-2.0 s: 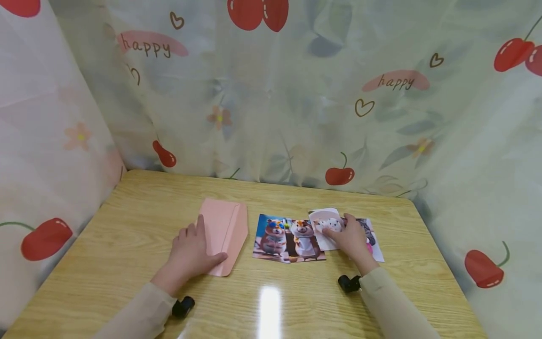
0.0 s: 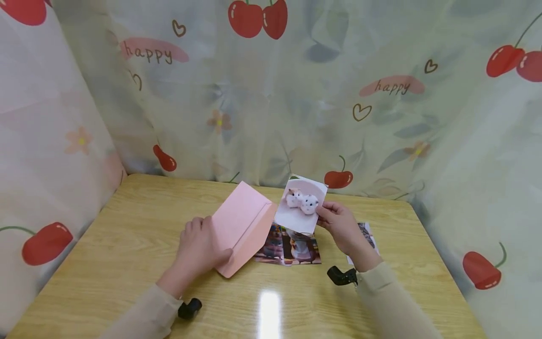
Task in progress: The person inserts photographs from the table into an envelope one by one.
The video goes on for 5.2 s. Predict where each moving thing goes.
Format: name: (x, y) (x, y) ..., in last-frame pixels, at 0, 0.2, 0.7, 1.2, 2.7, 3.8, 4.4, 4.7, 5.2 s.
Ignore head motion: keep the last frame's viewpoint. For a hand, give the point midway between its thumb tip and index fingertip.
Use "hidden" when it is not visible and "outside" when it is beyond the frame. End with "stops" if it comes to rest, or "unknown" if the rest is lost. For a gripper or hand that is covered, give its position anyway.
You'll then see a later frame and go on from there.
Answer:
pink envelope: (240, 229) (240, 228) (238, 226) (240, 224) (245, 227) (239, 225) (231, 221) stops
photo of white kittens: (301, 204) (293, 208) (276, 222) (267, 226) (260, 222) (250, 219) (243, 216) stops
left hand: (223, 233) (224, 233) (225, 234) (226, 232) (233, 237) (227, 235) (217, 231) (215, 228) (215, 227)
right hand: (315, 205) (307, 208) (290, 220) (284, 225) (266, 217) (292, 210) (303, 219) stops

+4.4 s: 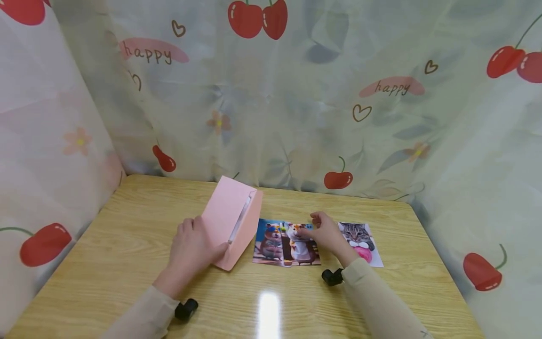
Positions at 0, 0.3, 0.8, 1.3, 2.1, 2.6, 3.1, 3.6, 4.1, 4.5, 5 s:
photo of white kittens: (242, 217) (239, 215) (240, 215) (242, 216) (242, 217) (242, 217) (243, 216) (246, 219) (245, 230) hidden hidden
photo of white and orange hamster: (300, 244) (300, 244) (298, 244) (301, 244) (298, 245) (295, 246) (304, 241) (294, 219) (272, 217) (269, 222) (267, 230)
right hand: (303, 220) (302, 223) (301, 223) (301, 223) (302, 231) (303, 232) (310, 220) (309, 200) (292, 198) (282, 205) (274, 210)

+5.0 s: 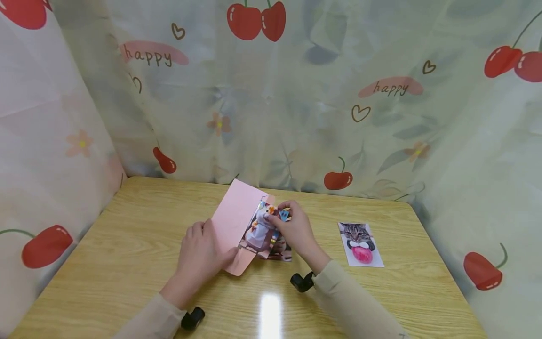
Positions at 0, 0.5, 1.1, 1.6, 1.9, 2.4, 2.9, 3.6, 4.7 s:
pink envelope: (237, 225) (236, 224) (238, 226) (241, 227) (242, 228) (234, 225) (228, 222) stops
photo of white and orange hamster: (265, 228) (258, 227) (256, 227) (255, 228) (253, 229) (245, 222) (238, 218) stops
blue photo of hamster in sunglasses: (279, 250) (279, 250) (279, 250) (279, 250) (279, 250) (279, 250) (279, 250) (271, 236) (279, 238)
left hand: (225, 234) (223, 233) (224, 236) (227, 237) (227, 238) (220, 235) (213, 233) stops
right hand: (274, 210) (272, 219) (268, 217) (266, 218) (262, 217) (271, 204) (284, 207) (281, 219) (293, 214)

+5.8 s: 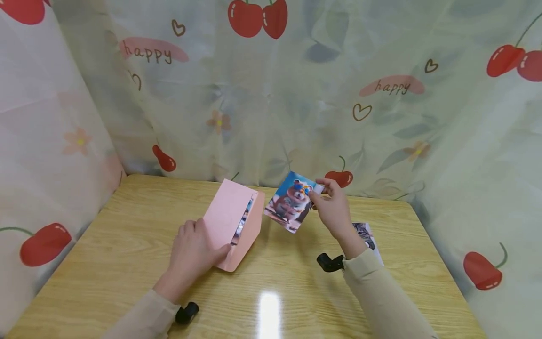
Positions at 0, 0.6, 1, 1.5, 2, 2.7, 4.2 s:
photo of white and orange hamster: (243, 220) (241, 231) (241, 229) hidden hidden hidden hidden
blue photo of hamster in sunglasses: (293, 202) (274, 205) (275, 206) (262, 220) (259, 227) (256, 225) (253, 229)
right hand: (310, 185) (293, 191) (293, 193) (277, 202) (272, 207) (266, 213) (255, 222)

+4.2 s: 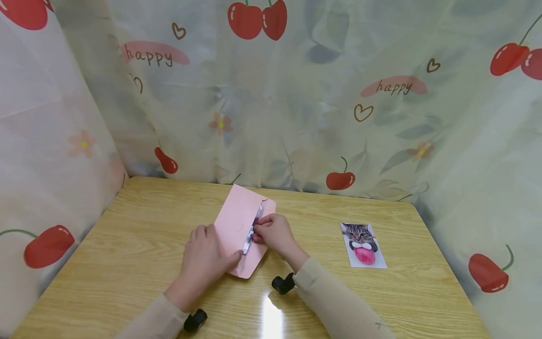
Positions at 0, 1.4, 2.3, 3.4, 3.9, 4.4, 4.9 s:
photo of tabby cat with pink ball: (363, 246) (363, 246) (359, 246) (339, 250) (318, 228) (287, 218) (273, 223)
right hand: (256, 224) (335, 216) (364, 236) (344, 237) (330, 217) (303, 214) (290, 218)

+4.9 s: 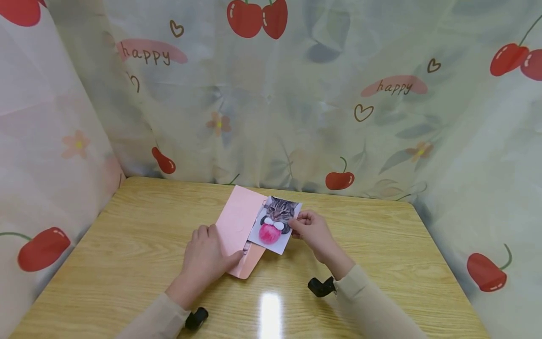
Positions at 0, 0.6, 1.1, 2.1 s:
photo of tabby cat with pink ball: (274, 225) (268, 232) (263, 232) (257, 234)
right hand: (290, 219) (285, 225) (276, 222) (266, 228)

